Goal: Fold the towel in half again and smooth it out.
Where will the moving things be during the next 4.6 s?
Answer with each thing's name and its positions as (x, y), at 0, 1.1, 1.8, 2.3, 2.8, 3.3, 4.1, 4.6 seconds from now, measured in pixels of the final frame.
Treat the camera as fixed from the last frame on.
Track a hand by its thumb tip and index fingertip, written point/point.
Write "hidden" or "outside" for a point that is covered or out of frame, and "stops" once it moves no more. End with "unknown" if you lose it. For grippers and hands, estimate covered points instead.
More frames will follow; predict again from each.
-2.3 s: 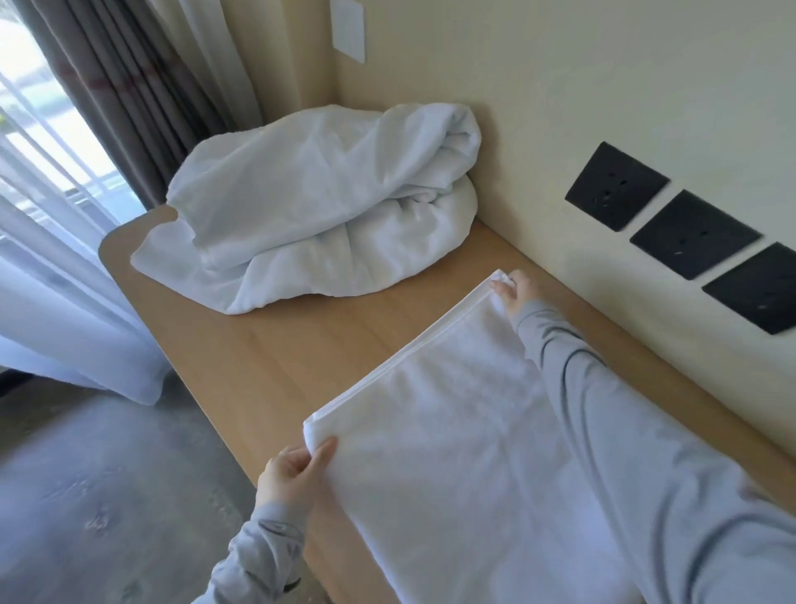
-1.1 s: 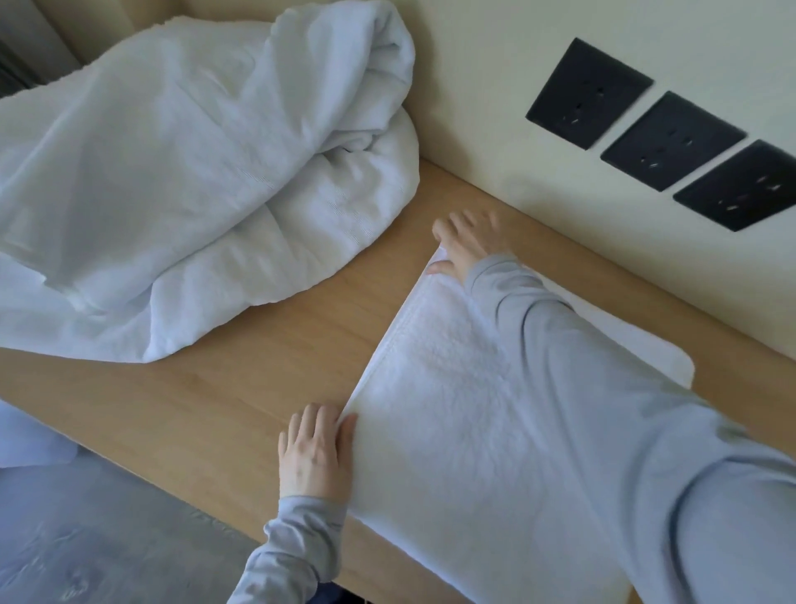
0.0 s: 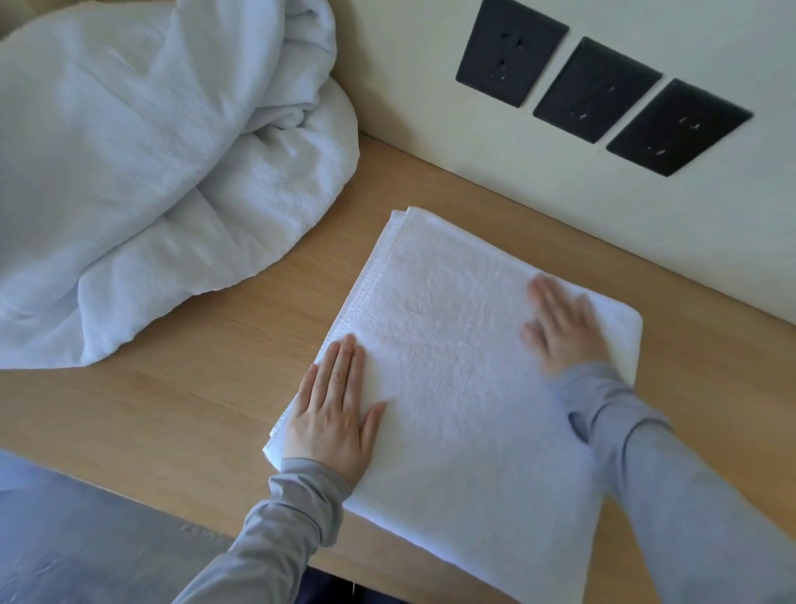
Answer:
plain white towel: (460, 392) (478, 412) (467, 409) (471, 411) (569, 411) (563, 422) (567, 418) (620, 369)
left hand: (377, 392)/(350, 349) (381, 399)/(344, 345) (417, 496)/(430, 547) (406, 499)/(410, 505) (428, 369)/(421, 395) (480, 365)/(446, 314) (457, 495)/(478, 423) (536, 319)/(522, 319)
right hand: (523, 323)/(531, 287) (563, 417)/(557, 364) (528, 274)/(530, 249) (514, 283)/(534, 257) (687, 387)/(698, 408) (666, 469)/(676, 444) (630, 558)/(613, 474) (721, 404)/(683, 378)

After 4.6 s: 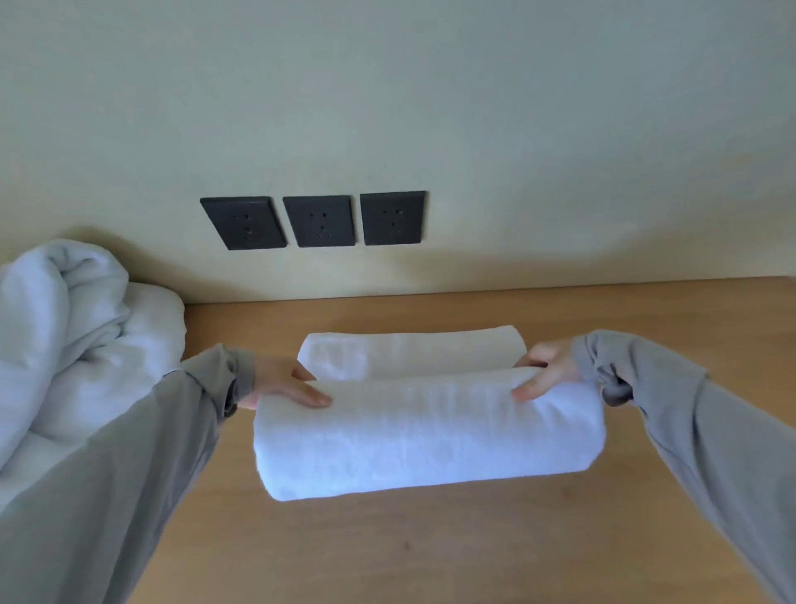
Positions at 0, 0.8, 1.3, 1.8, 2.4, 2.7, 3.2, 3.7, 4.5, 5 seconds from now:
plain white towel: (429, 417) (427, 375) (420, 377) (421, 370) (425, 372) (421, 373) (419, 374) (421, 377) stops
left hand: (329, 416)/(328, 417) (325, 320)/(309, 318) (315, 324)/(301, 318) (432, 345)/(420, 329) (352, 342)/(306, 312) (303, 364)/(300, 388) (297, 369)/(291, 383) (299, 365)/(290, 383) (311, 367)/(280, 360) (428, 355)/(417, 320)
right hand: (514, 407)/(506, 390) (479, 314)/(501, 317) (465, 309)/(493, 323) (441, 333)/(437, 317) (502, 327)/(537, 312) (528, 342)/(533, 355) (537, 338)/(538, 350) (533, 375)/(540, 373) (543, 366)/(571, 351) (452, 351)/(458, 316)

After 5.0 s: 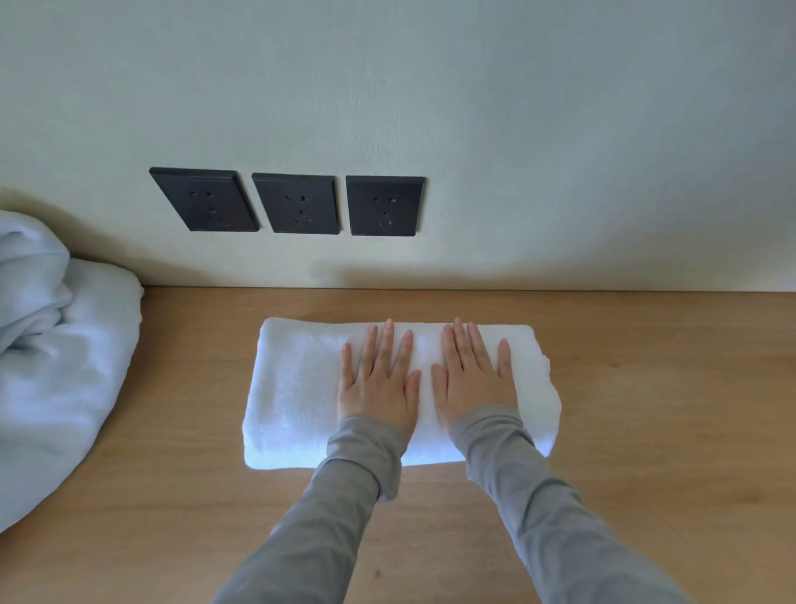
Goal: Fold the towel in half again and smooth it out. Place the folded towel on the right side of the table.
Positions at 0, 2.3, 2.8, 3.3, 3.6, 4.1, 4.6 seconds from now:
plain white towel: (410, 392) hidden (679, 309) (647, 346) (645, 349) (676, 343) (743, 316)

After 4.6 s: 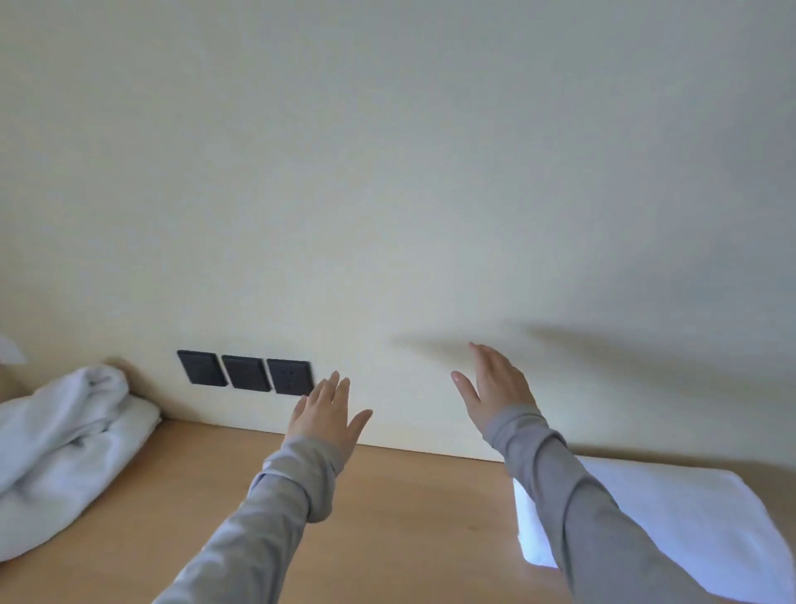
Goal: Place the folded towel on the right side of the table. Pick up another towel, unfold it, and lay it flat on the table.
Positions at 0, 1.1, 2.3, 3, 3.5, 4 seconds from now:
white towel with embossed Hotel logo: (56, 423) (56, 423) (70, 467) outside outside (138, 538)
left hand: (367, 402)/(344, 368) outside (8, 400)/(6, 414) outside outside (125, 366)/(145, 361)
right hand: (457, 367)/(472, 338) outside (62, 405)/(76, 421) outside outside (127, 582)/(142, 594)

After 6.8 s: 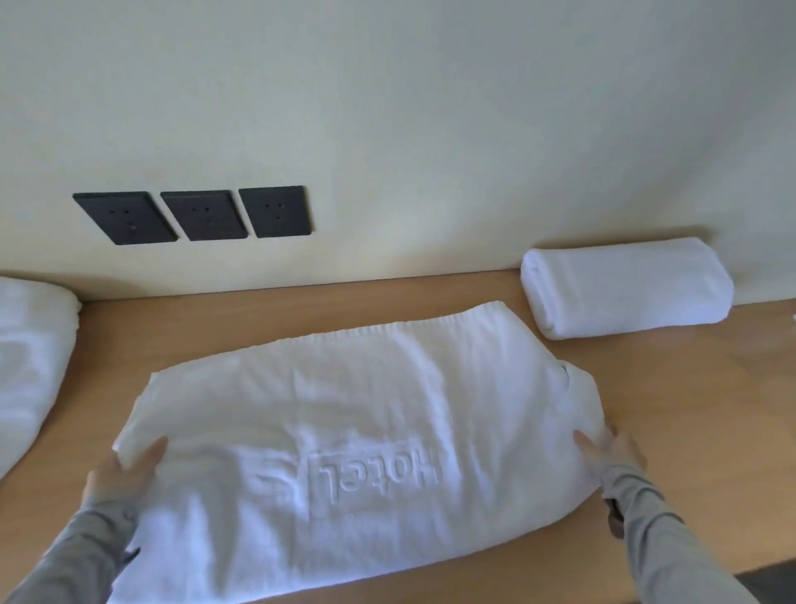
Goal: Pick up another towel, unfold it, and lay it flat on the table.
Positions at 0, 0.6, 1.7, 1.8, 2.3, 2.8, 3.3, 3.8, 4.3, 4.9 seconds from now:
white towel with embossed Hotel logo: hidden (354, 455) (327, 441) (308, 448) (240, 473) (227, 469) (229, 472) (176, 468) (201, 453) (148, 445)

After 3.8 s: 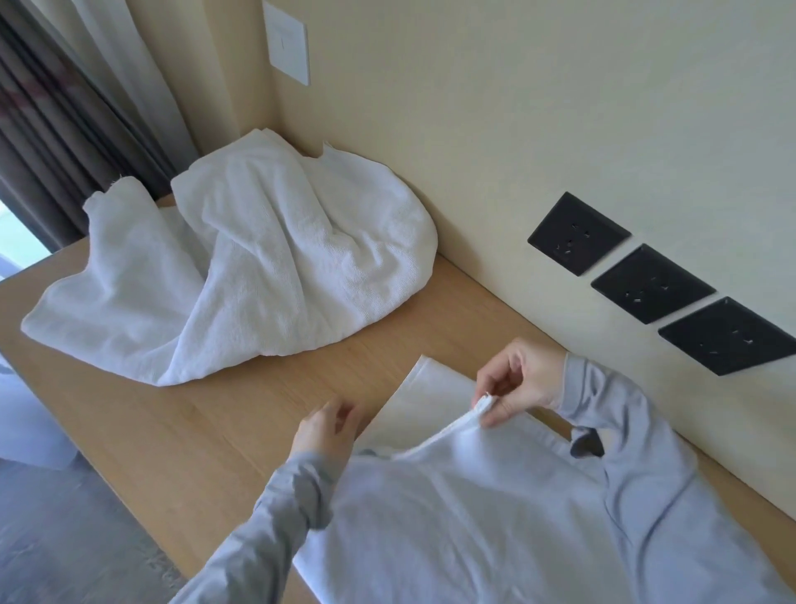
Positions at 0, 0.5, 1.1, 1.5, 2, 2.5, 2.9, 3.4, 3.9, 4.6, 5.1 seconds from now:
white towel with embossed Hotel logo: (479, 523) (489, 514) (559, 558) outside outside outside outside outside outside hidden hidden
left hand: (361, 406)/(361, 413) (458, 368)/(451, 358) (548, 386)/(565, 337) (591, 420)/(593, 362) (677, 479)/(660, 482) (708, 560)/(656, 521) (594, 483)/(642, 439) (725, 490)/outside outside unknown
right hand: (474, 429)/(466, 411) (466, 390)/(465, 379) (537, 398)/(560, 389) (596, 435)/(636, 430) (664, 477)/(730, 486) (786, 484)/outside unknown

